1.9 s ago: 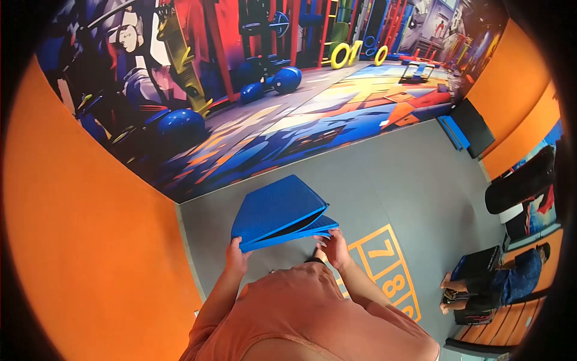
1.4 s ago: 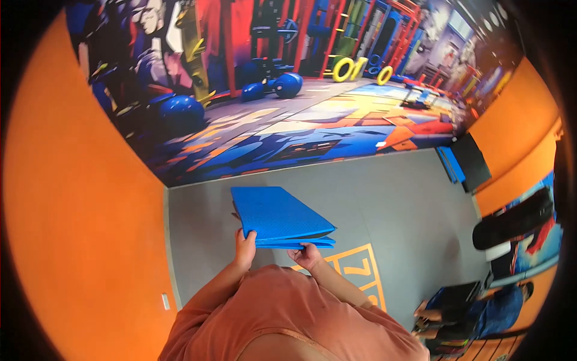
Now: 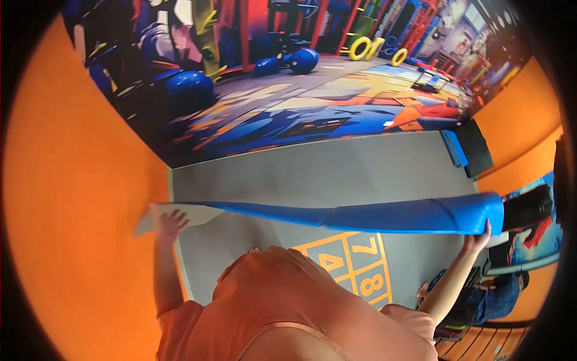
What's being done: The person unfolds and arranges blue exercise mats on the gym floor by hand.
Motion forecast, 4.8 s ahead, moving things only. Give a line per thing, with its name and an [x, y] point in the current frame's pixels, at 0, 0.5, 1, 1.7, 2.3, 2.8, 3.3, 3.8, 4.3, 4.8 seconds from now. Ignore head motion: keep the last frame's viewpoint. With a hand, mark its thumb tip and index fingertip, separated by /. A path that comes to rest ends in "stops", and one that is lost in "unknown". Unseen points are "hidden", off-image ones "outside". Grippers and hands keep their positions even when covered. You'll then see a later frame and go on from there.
blue folding exercise mat: [325, 217] [387, 223] [406, 230] [359, 216] [319, 136] [296, 117] [301, 145] [313, 173] [325, 196] [356, 197]
left hand: [151, 205]/[171, 209] [264, 223]/[266, 226] [251, 213]/[256, 214] [211, 193]/[210, 192] [178, 126]/[178, 126] [184, 173]/[184, 175] [258, 231]/[259, 238] [310, 272]/[306, 274] [354, 321]/[353, 320] [371, 308]/[374, 311]
right hand: [487, 219]/[482, 211] [485, 252]/[482, 240] [485, 246]/[481, 236] [465, 194]/[459, 188] [445, 131]/[437, 126] [419, 128]/[412, 125] [379, 156]/[376, 154] [373, 170]/[368, 173] [387, 195]/[382, 197] [404, 214]/[400, 212]

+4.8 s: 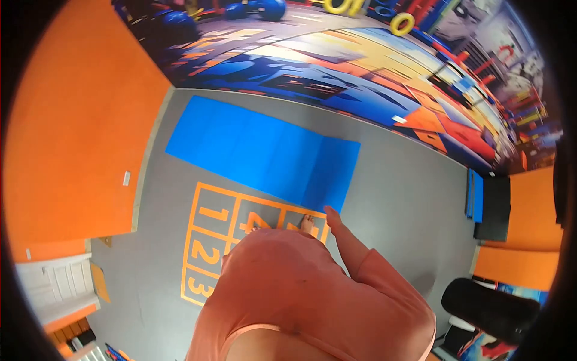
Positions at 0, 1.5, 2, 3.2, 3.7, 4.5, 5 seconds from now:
blue folding exercise mat: [261, 152] [380, 155] stops
left hand: [208, 272]/[211, 279] [292, 194]/[290, 196] [321, 174]/[316, 174] [417, 183]/[411, 179] [488, 208]/[485, 207] [469, 187]/[464, 187] [489, 183]/[486, 182]
right hand: [323, 207]/[325, 205] [374, 253]/[372, 253] [373, 237]/[373, 236] [448, 256]/[446, 256] [449, 263]/[445, 263] [478, 254]/[477, 256] [500, 246]/[498, 247]

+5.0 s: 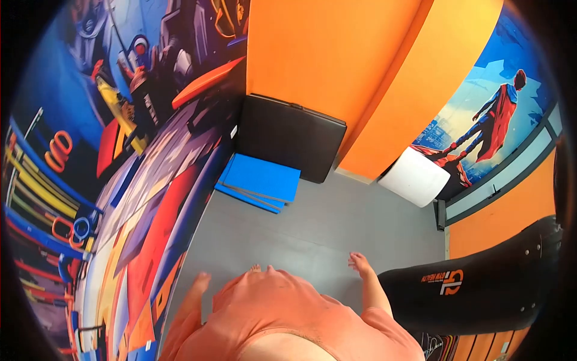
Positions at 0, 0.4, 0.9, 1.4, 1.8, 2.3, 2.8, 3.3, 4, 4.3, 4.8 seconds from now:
left hand: [210, 276]/[209, 280] [272, 194]/[271, 193] [365, 166]/[365, 162] [366, 135]/[365, 133] [367, 119]/[366, 118] [363, 127]/[359, 126] [377, 145]/[373, 145] [362, 146]/[357, 148] [342, 127]/[338, 128] [360, 81]/[359, 81] [396, 72]/[395, 70]
right hand: [350, 253]/[349, 252] [368, 247]/[364, 248] [387, 171]/[385, 166] [381, 137]/[376, 132] [384, 121]/[381, 117] [379, 111]/[374, 109] [380, 118]/[373, 116] [366, 119]/[359, 119] [342, 106]/[336, 108] [334, 95]/[329, 96] [337, 95]/[332, 97]

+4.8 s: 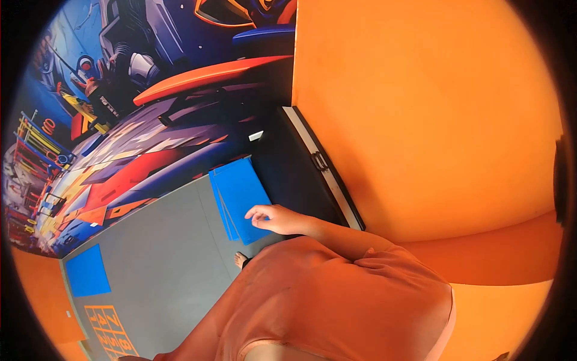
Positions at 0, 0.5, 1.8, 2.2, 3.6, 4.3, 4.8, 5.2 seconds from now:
blue folding exercise mat: [243, 196] [243, 196] [243, 196] [243, 196] [244, 200] [199, 211] [208, 311] [206, 324]
left hand: [133, 357]/[123, 353] outside unknown

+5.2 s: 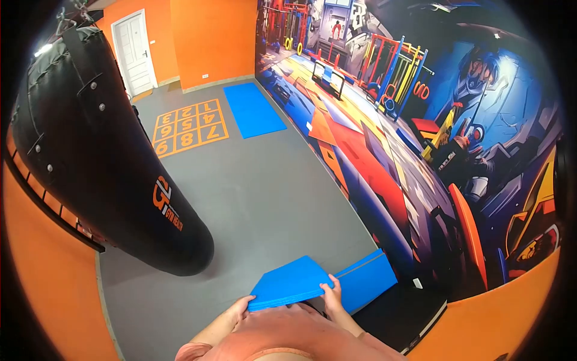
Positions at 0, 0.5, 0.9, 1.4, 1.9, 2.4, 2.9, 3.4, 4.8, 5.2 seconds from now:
blue folding exercise mat: [291, 283] [317, 234] [323, 183] [290, 142] [258, 112] [257, 111] [246, 89] [230, 78] [233, 66] [229, 67]
left hand: [254, 296]/[261, 302] [282, 263]/[282, 268] [292, 218]/[289, 220] [258, 179]/[269, 183] [237, 132]/[242, 145] [243, 125]/[243, 136] [235, 105]/[236, 114] [220, 96]/[223, 103] [225, 71]/[224, 76] [221, 69]/[221, 73]
right hand: [321, 285]/[329, 275] [340, 243]/[350, 228] [346, 194]/[351, 180] [314, 148]/[317, 137] [275, 115]/[280, 108] [268, 109]/[274, 105] [255, 87]/[258, 85] [237, 76]/[240, 73] [242, 65]/[246, 67] [236, 66]/[241, 68]

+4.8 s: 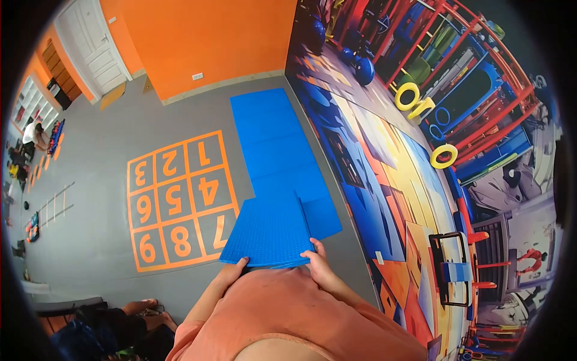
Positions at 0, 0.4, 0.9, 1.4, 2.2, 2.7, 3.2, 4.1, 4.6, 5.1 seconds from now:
blue folding exercise mat: [270, 232] [252, 209] [247, 201] [232, 187] [222, 158] [214, 114] [205, 85] [235, 73] [250, 60] [247, 57]
left hand: [246, 258]/[242, 253] [228, 217]/[228, 216] [223, 202]/[221, 205] [207, 190]/[210, 194] [199, 168]/[205, 179] [196, 133]/[204, 137] [184, 92]/[192, 97] [215, 64]/[219, 72] [215, 37]/[220, 40] [214, 30]/[219, 33]
right hand: [303, 254]/[311, 239] [279, 231]/[292, 224] [264, 232]/[278, 231] [249, 211]/[264, 207] [249, 149]/[255, 158] [242, 111]/[250, 114] [233, 90]/[241, 91] [247, 97]/[256, 105] [278, 86]/[284, 92] [258, 99]/[257, 101]

